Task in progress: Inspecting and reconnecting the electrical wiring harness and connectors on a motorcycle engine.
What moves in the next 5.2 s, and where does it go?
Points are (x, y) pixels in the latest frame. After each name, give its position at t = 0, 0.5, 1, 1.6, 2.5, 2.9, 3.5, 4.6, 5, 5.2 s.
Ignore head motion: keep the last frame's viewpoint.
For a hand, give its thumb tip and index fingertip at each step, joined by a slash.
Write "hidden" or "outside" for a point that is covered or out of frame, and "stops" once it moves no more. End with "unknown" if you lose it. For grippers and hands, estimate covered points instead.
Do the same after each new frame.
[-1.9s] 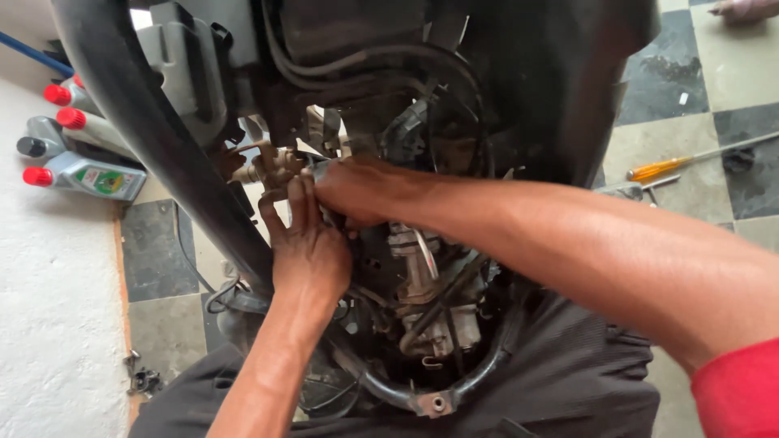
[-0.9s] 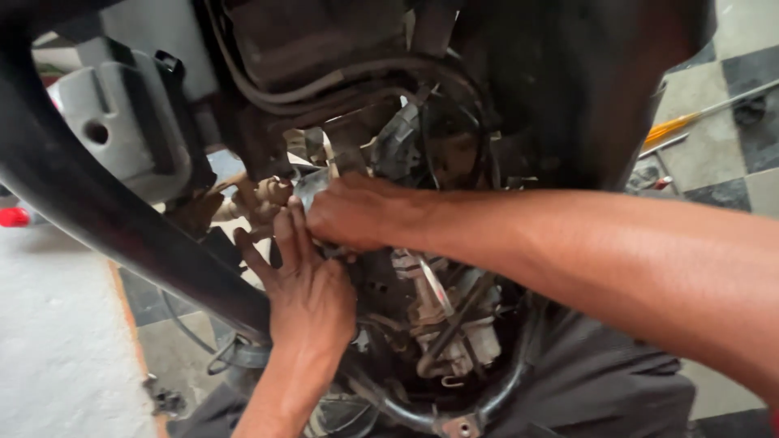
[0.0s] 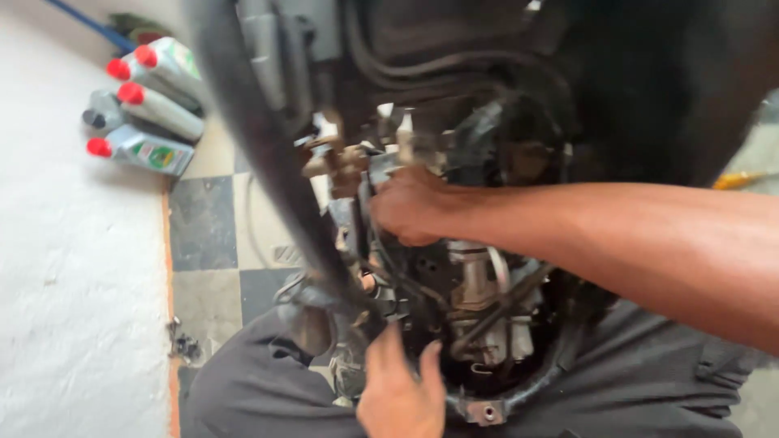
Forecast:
black cable with white plug: hidden (327, 402) (327, 402) (327, 402) (327, 402) (327, 402) (315, 386) (355, 351) (339, 377) (341, 351)
left hand: (428, 343)/(393, 321) (412, 316)/(389, 286) (383, 304)/(370, 288) (396, 309)/(375, 291) (383, 301)/(368, 282) (388, 316)/(371, 291) (374, 310)/(318, 338) (359, 371)/(368, 360) (352, 377)/(342, 358) (353, 352)/(337, 328)
right hand: (413, 229)/(404, 224) (410, 217)/(399, 213) (405, 233)/(393, 228) (405, 226)/(395, 216) (393, 231)/(371, 224) (391, 217)/(373, 207) (375, 233)/(357, 213) (469, 374)/(463, 364) (449, 371)/(444, 360) (429, 402)/(424, 392)

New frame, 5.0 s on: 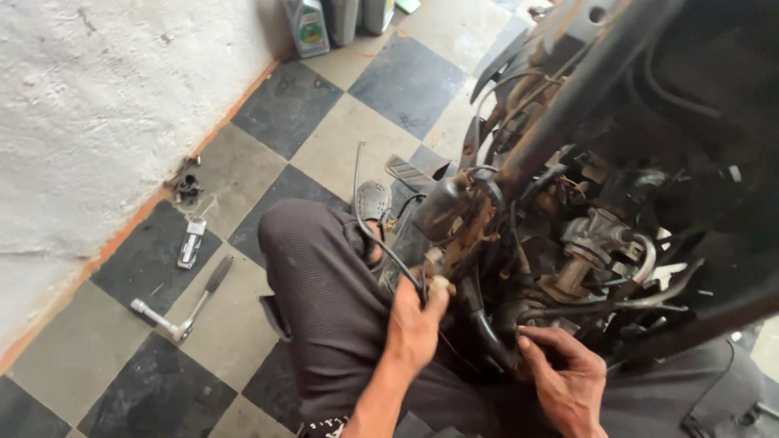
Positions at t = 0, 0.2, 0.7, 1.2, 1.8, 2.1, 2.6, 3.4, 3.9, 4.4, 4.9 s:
black cable with white plug: (422, 286) (436, 269) (415, 230) (410, 219) (403, 197) (384, 222) (433, 302) (483, 347) (468, 341) (440, 239) (469, 281)
left hand: (448, 289)/(441, 272) (457, 273)/(450, 249) (458, 235)/(452, 224) (436, 221)/(432, 231) (403, 197)/(441, 202) (392, 215)/(428, 216) (456, 300)/(461, 306) (502, 352)/(483, 341) (472, 341)/(466, 325) (466, 248)/(448, 239) (527, 294)/(519, 276)
right hand: (525, 339)/(525, 328) (516, 345)/(519, 333) (540, 330)/(540, 318) (547, 327)/(545, 317) (536, 327)/(529, 316) (557, 333)/(549, 322) (555, 315)/(550, 304) (561, 317)/(560, 311) (562, 320)/(559, 310) (556, 332)/(551, 321) (684, 386)/(689, 376)

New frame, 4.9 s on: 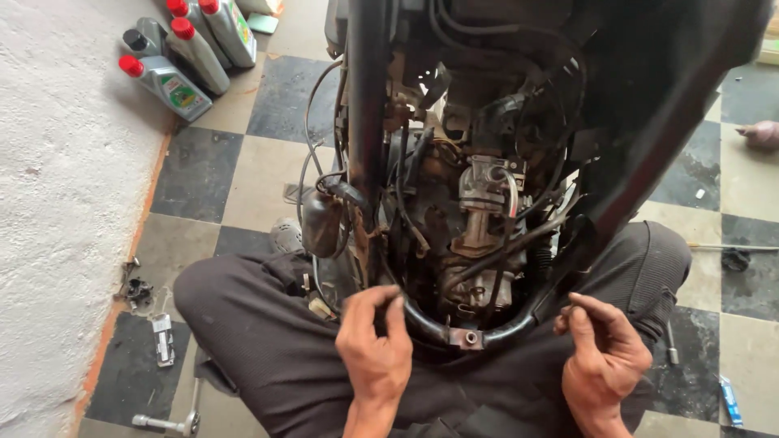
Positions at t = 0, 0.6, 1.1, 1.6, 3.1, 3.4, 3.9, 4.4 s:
black cable with white plug: (320, 308) (322, 320) (324, 323) (317, 320) (303, 311) (300, 304) (301, 314) (291, 257)
thin grey rubber hose: (410, 226) (410, 226) hidden hidden hidden hidden (393, 183) (387, 181)
left hand: (387, 292)/(370, 279) (423, 304)/(428, 303) (423, 293)/(428, 292) (407, 288)/(424, 276) (405, 283)/(436, 278) (407, 280)/(437, 273) (411, 317)/(422, 310) (380, 282)/(321, 257)
right hand: (574, 309)/(575, 297) (521, 298)/(519, 289) (508, 301)/(512, 293) (503, 304)/(508, 296) (476, 291)/(486, 286) (498, 281)/(510, 286) (400, 253)/(426, 197) (407, 220)/(416, 201)

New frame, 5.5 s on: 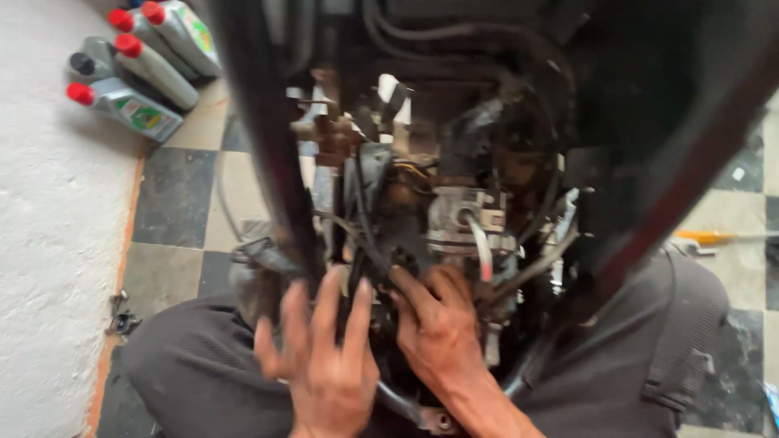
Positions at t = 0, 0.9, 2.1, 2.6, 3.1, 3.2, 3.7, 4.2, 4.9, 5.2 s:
thin grey rubber hose: (369, 249) (338, 242) (336, 227) (337, 224) (375, 264) (378, 263) (391, 258) (396, 264) (390, 265) (381, 266)
left hand: (362, 318)/(362, 280) (389, 301)/(397, 285) (412, 282)/(413, 287) (419, 281)/(419, 276) (367, 280)/(364, 216) (362, 274)/(369, 246) (362, 288)/(366, 276) (368, 252)/(362, 251) (378, 239)/(378, 247) (392, 236)/(394, 244)
right hand: (400, 295)/(398, 267) (410, 321)/(433, 281) (481, 342)/(499, 345) (474, 346)/(498, 347) (477, 349)/(496, 350) (477, 351)/(496, 352) (411, 298)/(421, 267) (414, 280)/(418, 263) (415, 278)/(406, 263) (409, 284)/(396, 274)

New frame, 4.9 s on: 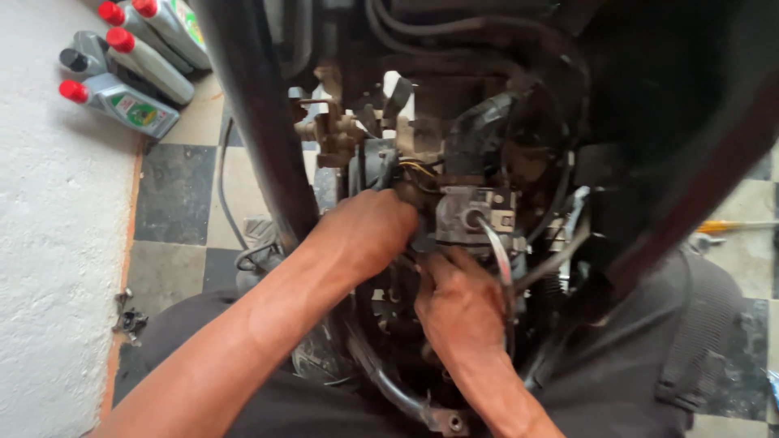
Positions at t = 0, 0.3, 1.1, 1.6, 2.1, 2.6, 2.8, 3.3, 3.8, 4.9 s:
black rubber boot with wiring connectors: (263, 295) (263, 295) (263, 295) (269, 282) (256, 268) (269, 249) (292, 262) (263, 269) (236, 262) (243, 263)
thin grey rubber hose: (407, 259) (396, 259) (366, 245) (384, 242) (394, 232) hidden hidden hidden hidden hidden
left hand: (393, 232)/(393, 239) (407, 228)/(409, 236) (60, 279)/(133, 243) (309, 310)/(291, 253) (291, 289)/(278, 236) (297, 257)/(291, 198) (312, 269)/(305, 192) (236, 267)/(234, 161) (252, 274)/(284, 241) (247, 289)/(217, 257)
right hand: (433, 272)/(424, 257) (426, 278)/(412, 267) (391, 301)/(394, 242) (399, 278)/(404, 254) (402, 259)/(414, 246) (371, 290)/(373, 266) (290, 338)/(219, 258) (320, 261)/(283, 205) (282, 231)/(246, 194) (320, 237)/(291, 206)

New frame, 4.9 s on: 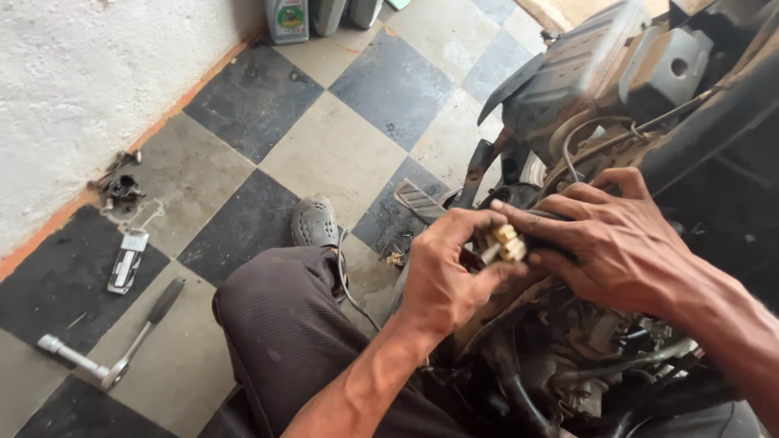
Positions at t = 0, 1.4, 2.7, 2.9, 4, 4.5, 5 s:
black cable with white plug: (376, 325) (449, 353) (444, 343) (448, 344) (450, 330) (460, 335) (454, 334)
black rubber boot with wiring connectors: (514, 237) (512, 271) (450, 292) (451, 294) (445, 294) (456, 296) (449, 301)
left hand: (523, 263)/(497, 218) (463, 355)/(440, 342) (481, 337)/(463, 335) (480, 331)/(462, 335) (485, 324)/(465, 324) (486, 330)/(472, 330) (476, 334)/(484, 315)
right hand: (542, 252)/(509, 208) (521, 267)/(503, 231) (471, 291)/(478, 266) (468, 292)/(475, 259) (473, 296)/(481, 268) (479, 302)/(486, 271) (475, 315)/(482, 286)

